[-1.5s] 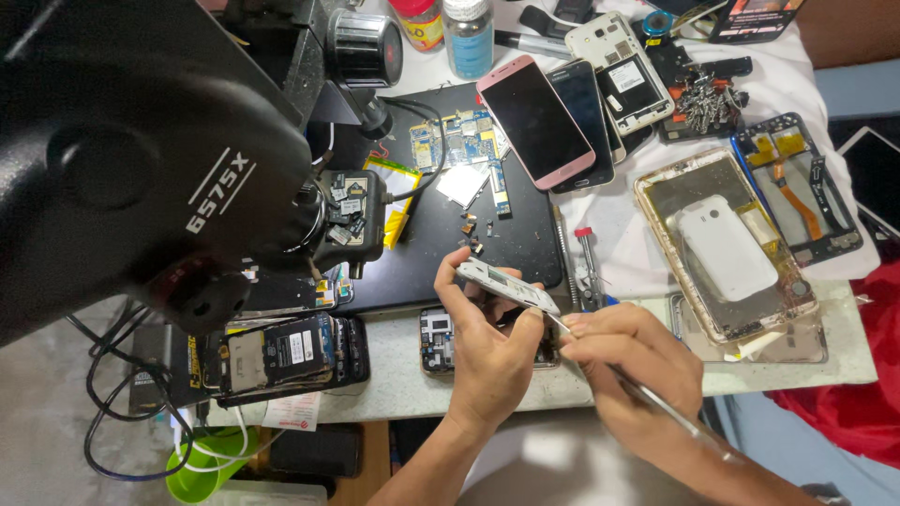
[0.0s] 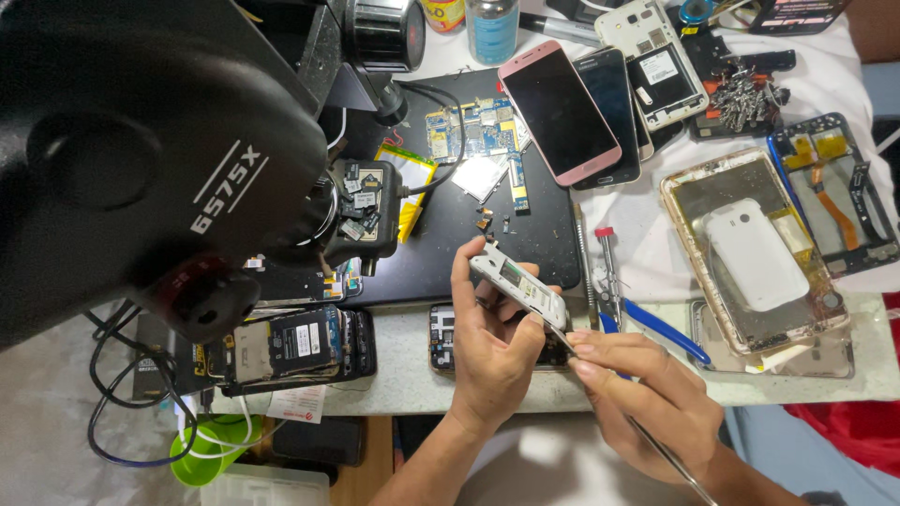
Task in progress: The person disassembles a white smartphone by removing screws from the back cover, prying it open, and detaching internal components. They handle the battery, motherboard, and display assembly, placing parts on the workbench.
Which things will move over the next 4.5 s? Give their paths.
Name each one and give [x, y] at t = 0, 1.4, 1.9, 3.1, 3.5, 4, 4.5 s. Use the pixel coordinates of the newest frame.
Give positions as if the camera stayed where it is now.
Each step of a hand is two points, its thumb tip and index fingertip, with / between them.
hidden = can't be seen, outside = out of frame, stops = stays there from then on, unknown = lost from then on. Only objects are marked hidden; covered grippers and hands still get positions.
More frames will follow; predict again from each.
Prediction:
small white smartphone body: [517, 287] [520, 284] [523, 285] [527, 284] [527, 286] [528, 289] [533, 296]
metal tweezers: [640, 429] [658, 395] [665, 345] [620, 437] [615, 431] [616, 435] [669, 395]
left hand: [536, 318]/[483, 241] [537, 313]/[490, 239] [535, 319]/[496, 237] [531, 299]/[497, 234] [519, 285]/[502, 237] [523, 288]/[506, 242] [531, 300]/[518, 249]
right hand: [589, 366]/[586, 356] [582, 348]/[583, 336] [587, 342]/[583, 329] [584, 360]/[577, 353] [584, 363]/[577, 350] [583, 355]/[568, 354] [594, 354]/[577, 337]

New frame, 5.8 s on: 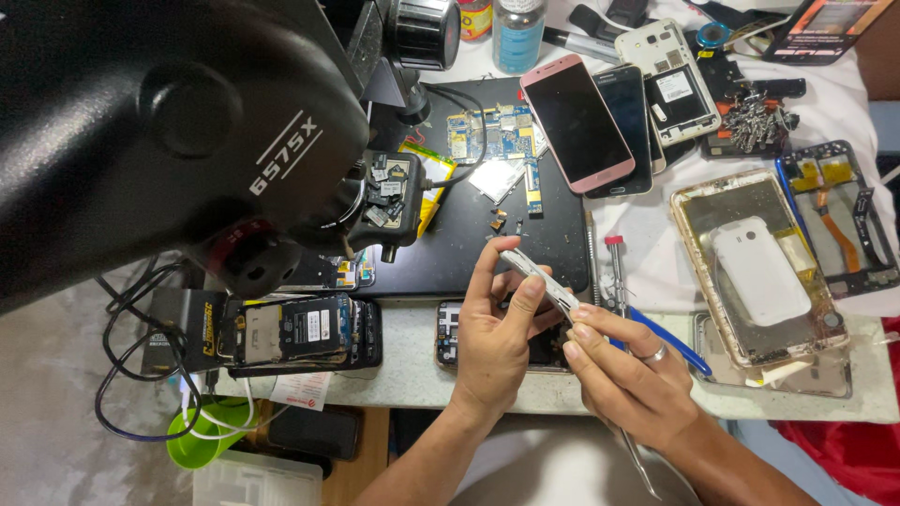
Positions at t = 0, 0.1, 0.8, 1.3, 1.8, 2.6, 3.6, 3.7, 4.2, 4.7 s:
metal tweezers: [619, 423] [618, 423] [672, 381] [655, 387] [675, 362] [603, 420] [648, 391] [667, 360] [649, 382] [669, 335]
left hand: [536, 282]/[519, 240] [535, 282]/[518, 240] [537, 282]/[521, 239] [527, 278]/[515, 237] [536, 290]/[523, 243] [537, 278]/[520, 239] [565, 325]/[521, 243] [567, 328]/[521, 244] [567, 324]/[521, 241] [572, 321]/[527, 239]
right hand: [580, 340]/[574, 344] [580, 339]/[574, 343] [594, 329]/[592, 322] [585, 325]/[583, 323] [593, 329]/[581, 318] [569, 333]/[560, 330] [578, 328]/[570, 316] [580, 325]/[577, 310] [577, 328]/[570, 316] [588, 320]/[581, 306]

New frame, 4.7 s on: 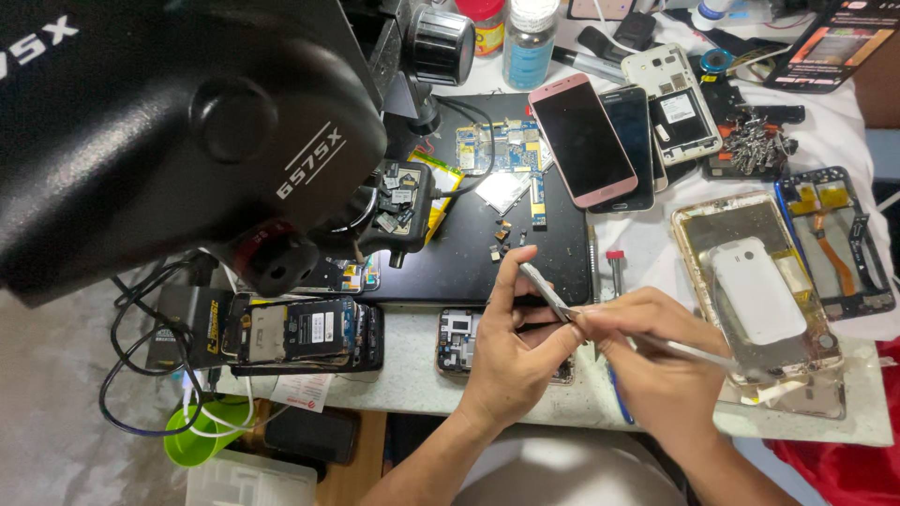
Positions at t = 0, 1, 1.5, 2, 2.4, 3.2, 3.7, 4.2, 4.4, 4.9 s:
small white smartphone body: [546, 292] [551, 294] [552, 295] [545, 285] [547, 284] [546, 277] [551, 289] [541, 279] stops
white phone housing frame: [547, 291] [553, 293] [553, 293] [547, 284] [548, 283] [547, 275] [553, 287] [545, 275] stops
metal tweezers: [675, 347] [667, 359] [661, 356] [657, 365] [645, 368] [606, 400] [659, 324] [712, 354] [702, 371] [650, 412]
left hand: [580, 330]/[537, 249] [578, 335]/[541, 252] [580, 332]/[544, 251] [578, 331]/[534, 242] [581, 332]/[538, 243] [579, 327]/[540, 239] [585, 337]/[543, 243] [563, 301]/[514, 220] [562, 300]/[513, 220] [561, 287]/[510, 216]
right hand: [595, 330]/[589, 316] [592, 327]/[588, 307] [587, 326]/[577, 309] [580, 329]/[577, 310] [577, 319]/[577, 303] [570, 317]/[560, 304] [582, 299]/[571, 282] [625, 335]/[636, 327] [616, 343]/[624, 333] [594, 340]/[605, 334]

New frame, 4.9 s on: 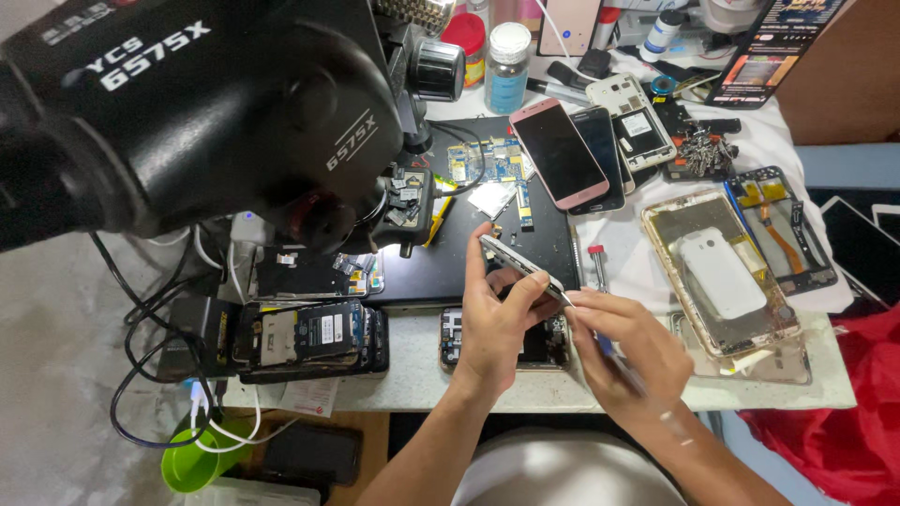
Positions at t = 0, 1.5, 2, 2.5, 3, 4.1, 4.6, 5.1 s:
small white smartphone body: [520, 270] [514, 274] [517, 276] [515, 278] [527, 289] [528, 297] [535, 299] [535, 300]
white phone housing frame: [525, 266] [520, 269] [523, 271] [521, 273] [531, 286] [533, 295] [540, 298] [548, 297]
metal tweezers: [626, 370] [634, 355] [608, 370] [636, 357] [651, 385] [649, 356] [615, 329] [596, 350]
left hand: [542, 276]/[493, 224] [531, 289]/[486, 230] [532, 290]/[489, 229] [516, 294]/[487, 232] [499, 294]/[519, 238] [501, 297]/[542, 250] [514, 311]/[534, 256] [511, 310]/[529, 256]
right hand: [573, 316]/[581, 306] [572, 318]/[579, 305] [569, 317]/[576, 311] [572, 315]/[575, 305] [579, 332]/[590, 323] [576, 329]/[585, 314] [586, 327]/[579, 293] [560, 355]/[560, 326]

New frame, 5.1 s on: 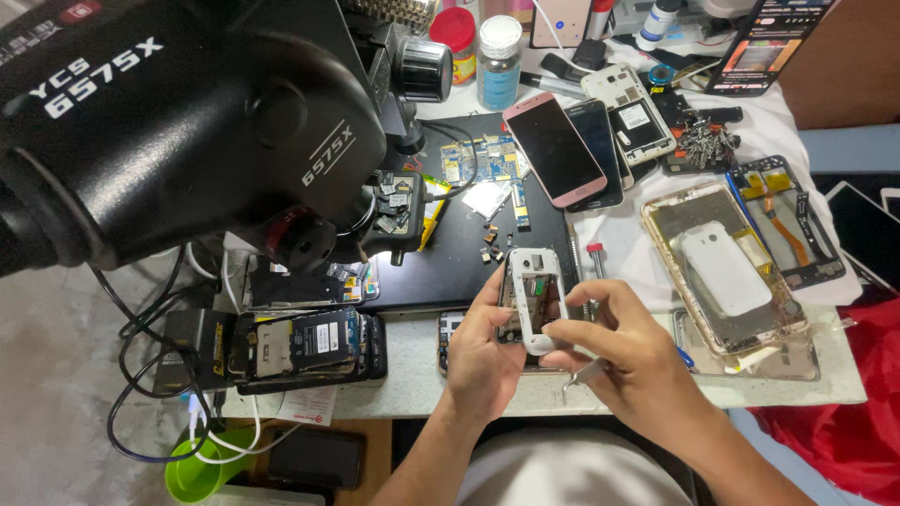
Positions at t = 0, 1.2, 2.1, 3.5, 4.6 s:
small white smartphone body: [530, 301] [504, 289] [528, 294] [544, 308] [535, 300]
white phone housing frame: [539, 299] [602, 287] [715, 267] stops
metal tweezers: [591, 351] [690, 308] [649, 328] [617, 302] [619, 341]
left hand: [505, 312]/[524, 256] [501, 300]/[497, 253] [495, 280]/[536, 264] [517, 289]/[561, 278] [501, 278]/[549, 264]
right hand: [555, 358]/[554, 328] [649, 318]/[647, 310] [619, 332]/[620, 315] [578, 325]/[576, 319] [590, 345]/[580, 327]

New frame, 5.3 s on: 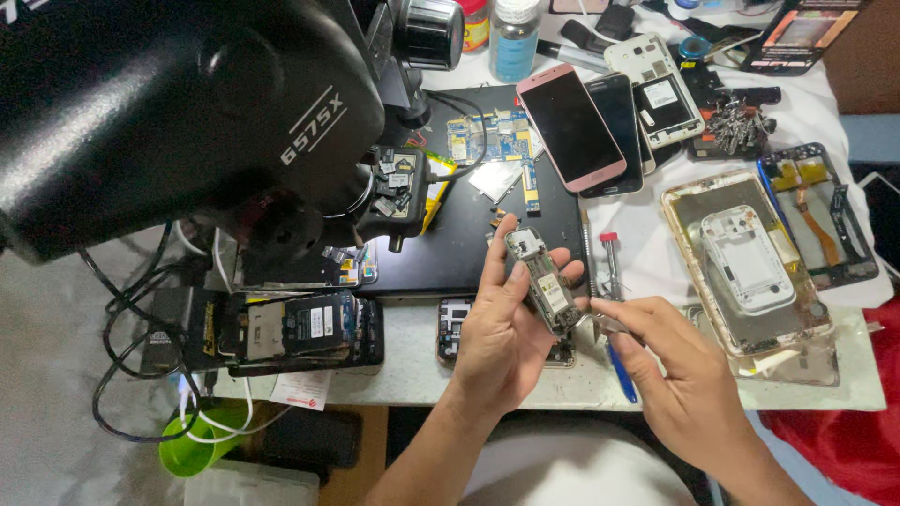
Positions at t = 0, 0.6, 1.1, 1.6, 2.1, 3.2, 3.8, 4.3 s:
small white smartphone body: [543, 281] [531, 279] [532, 279] [528, 279] [527, 275] [541, 301] [544, 308] [534, 315]
metal tweezers: [616, 325] [590, 348] [589, 351] [606, 350] [607, 347] [603, 356] [604, 383] [570, 398]
left hand: [518, 266]/[512, 219] [505, 265]/[497, 215] [509, 267]/[498, 215] [503, 267]/[491, 221] [543, 313]/[490, 225] [538, 347]/[517, 238] [533, 358]/[522, 241] [481, 282]/[526, 245]
right hand: [615, 342]/[599, 307] [614, 365]/[598, 335] [614, 369]/[594, 337] [620, 370]/[598, 331] [624, 374]/[600, 333] [581, 366]/[579, 324] [578, 372]/[577, 340] [557, 384]/[555, 354]

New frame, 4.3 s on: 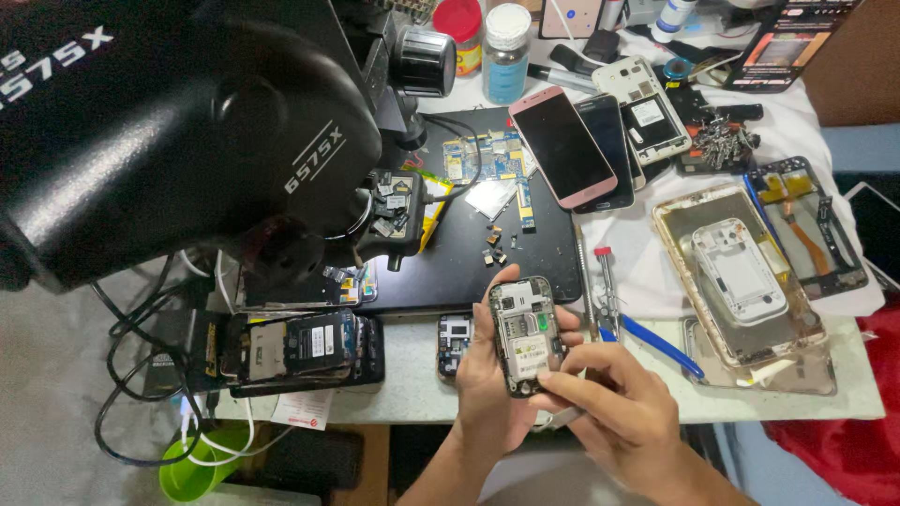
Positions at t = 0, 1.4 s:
small white smartphone body: [527, 335] [507, 320]
metal tweezers: [565, 416] [587, 367]
left hand: [475, 303]/[519, 266] [461, 287]/[500, 255]
right hand: [552, 403]/[548, 372] [606, 380]/[596, 354]

